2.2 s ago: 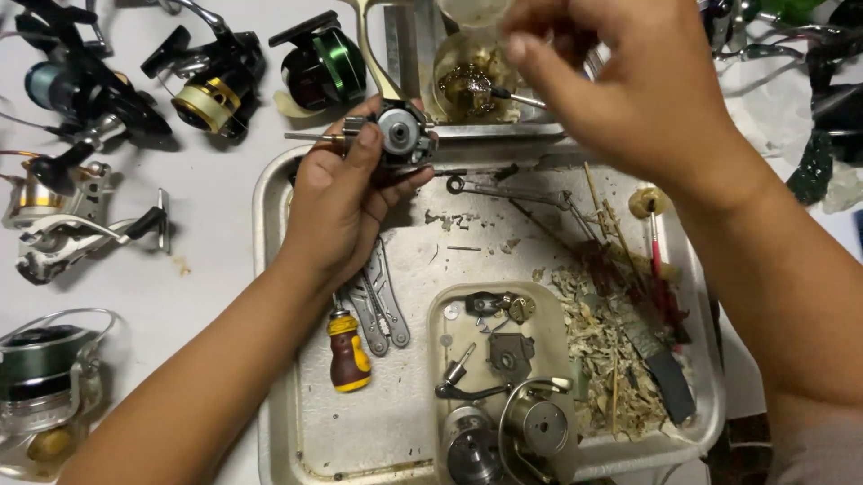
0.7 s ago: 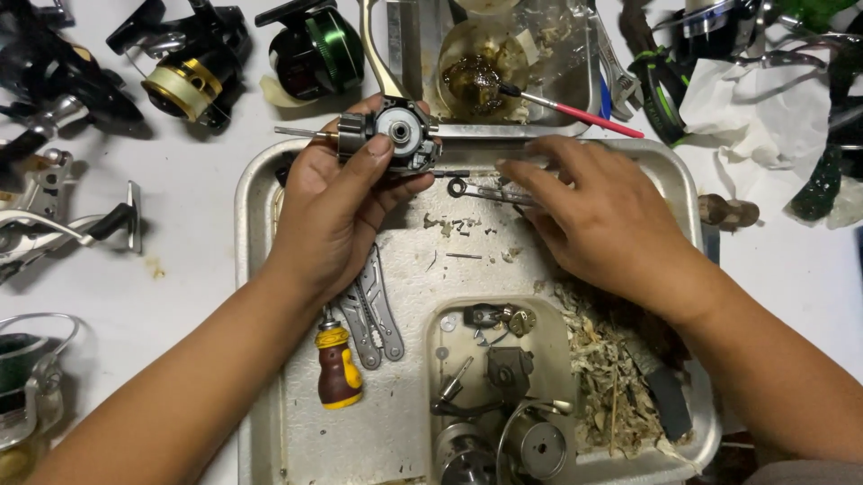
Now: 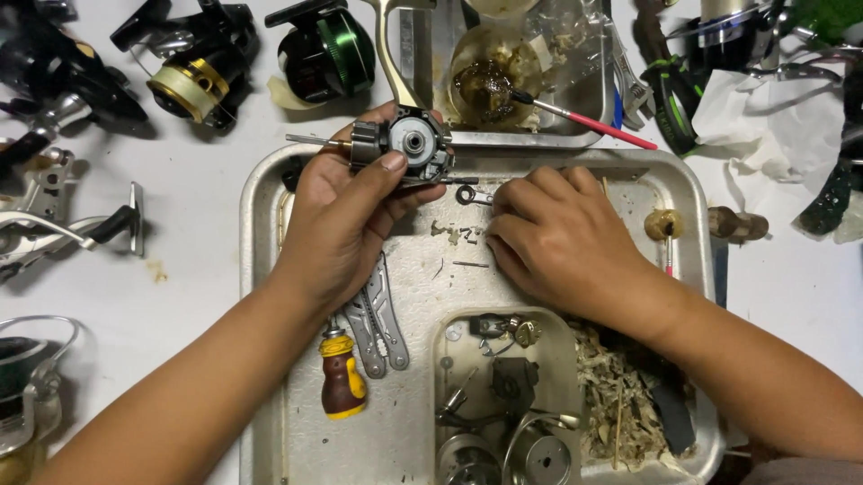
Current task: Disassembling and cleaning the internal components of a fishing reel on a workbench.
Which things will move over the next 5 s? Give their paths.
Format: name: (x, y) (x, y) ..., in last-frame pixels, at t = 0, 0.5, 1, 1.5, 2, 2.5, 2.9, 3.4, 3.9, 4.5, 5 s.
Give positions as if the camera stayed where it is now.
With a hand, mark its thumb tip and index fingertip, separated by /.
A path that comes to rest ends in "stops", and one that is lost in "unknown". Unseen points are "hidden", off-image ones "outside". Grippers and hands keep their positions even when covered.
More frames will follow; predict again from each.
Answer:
open fishing reel body with gold foot: (411, 139) (415, 139) (414, 140) (415, 142) (416, 143) (415, 144) (419, 145) (431, 156) (436, 166) (445, 174) (447, 181)
tiny metal reel part: hidden hidden hidden hidden hidden (521, 218) (526, 195) (474, 199) (472, 206) (480, 228) (486, 246)
left hand: (399, 163)/(398, 112) (402, 165)/(398, 112) (401, 164)/(402, 112) (402, 165)/(404, 114) (404, 164)/(404, 114) (403, 164)/(403, 115) (421, 177)/(411, 113) (456, 224)/(421, 128) (459, 228)/(429, 136) (465, 245)/(437, 143) (470, 249)/(443, 146)
right hand: (488, 234)/(504, 232) (514, 237)/(518, 220) (542, 208)/(539, 209) (550, 214)/(530, 222) (557, 238)/(518, 209) (540, 249)/(526, 217) (544, 205)/(527, 186) (493, 220)/(485, 168) (474, 234)/(501, 170) (503, 244)/(501, 221) (488, 256)/(491, 242)

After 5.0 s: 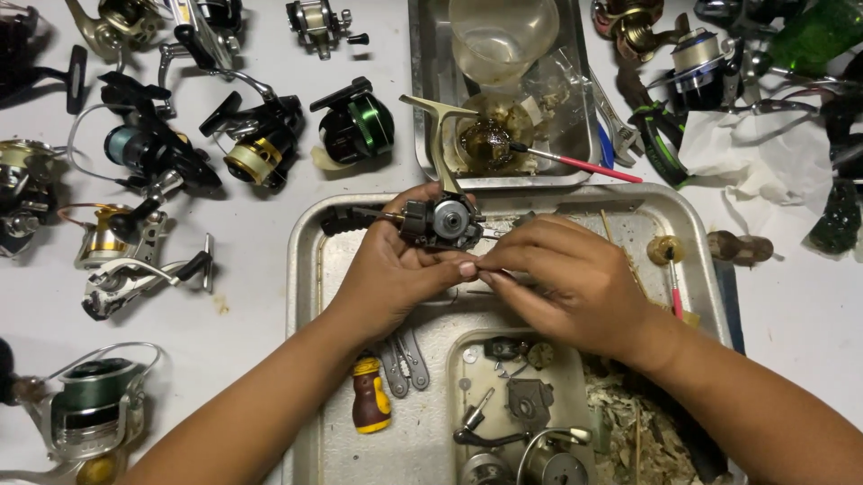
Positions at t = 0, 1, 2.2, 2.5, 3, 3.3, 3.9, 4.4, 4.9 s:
open fishing reel body with gold foot: (449, 218) (442, 210) (459, 221) (463, 223) (471, 222) (473, 223) (474, 225) (470, 221) (460, 216)
tiny metal reel part: (479, 268) hidden (488, 236) (482, 238) (489, 239) hidden hidden hidden hidden
left hand: (469, 273)/(446, 191) (459, 268)/(430, 204) (470, 261)/(459, 198) (468, 259)/(460, 199) (471, 261)/(462, 194) (475, 266)/(464, 195) (480, 267)/(464, 191) (475, 263)/(460, 189) (464, 253)/(455, 190)
right hand: (482, 276)/(483, 264) (490, 284)/(506, 282) (491, 242)/(498, 234) (485, 241)/(491, 233) (493, 242)/(496, 234) (492, 243)/(496, 236) (489, 241)/(498, 238) (491, 242)/(501, 236) (512, 231)/(509, 219)

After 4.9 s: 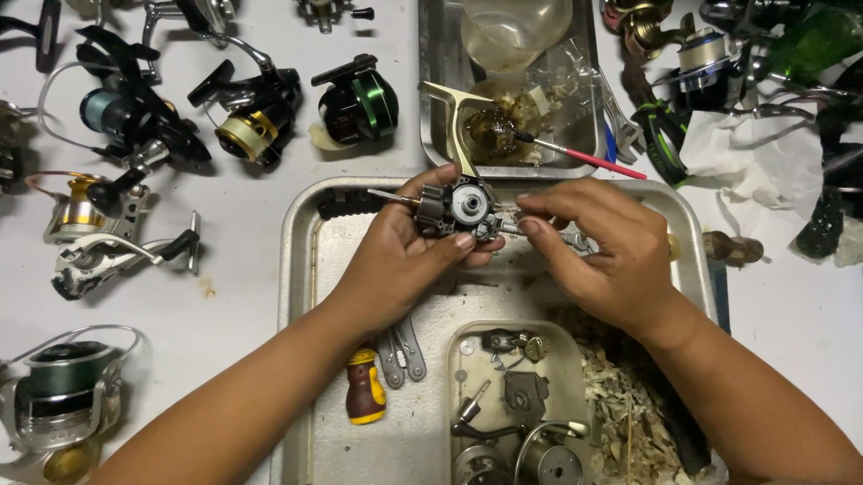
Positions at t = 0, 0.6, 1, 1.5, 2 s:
open fishing reel body with gold foot: (468, 203) (472, 206) (474, 208) (475, 208) (490, 235)
left hand: (472, 242)/(462, 177) (476, 248)/(465, 179) (479, 248)/(468, 179) (475, 252)/(469, 181) (485, 273)/(491, 203)
right hand: (524, 221)/(521, 208) (503, 241)/(504, 225) (489, 254)/(501, 227) (496, 257)/(505, 233) (553, 212)/(558, 198)

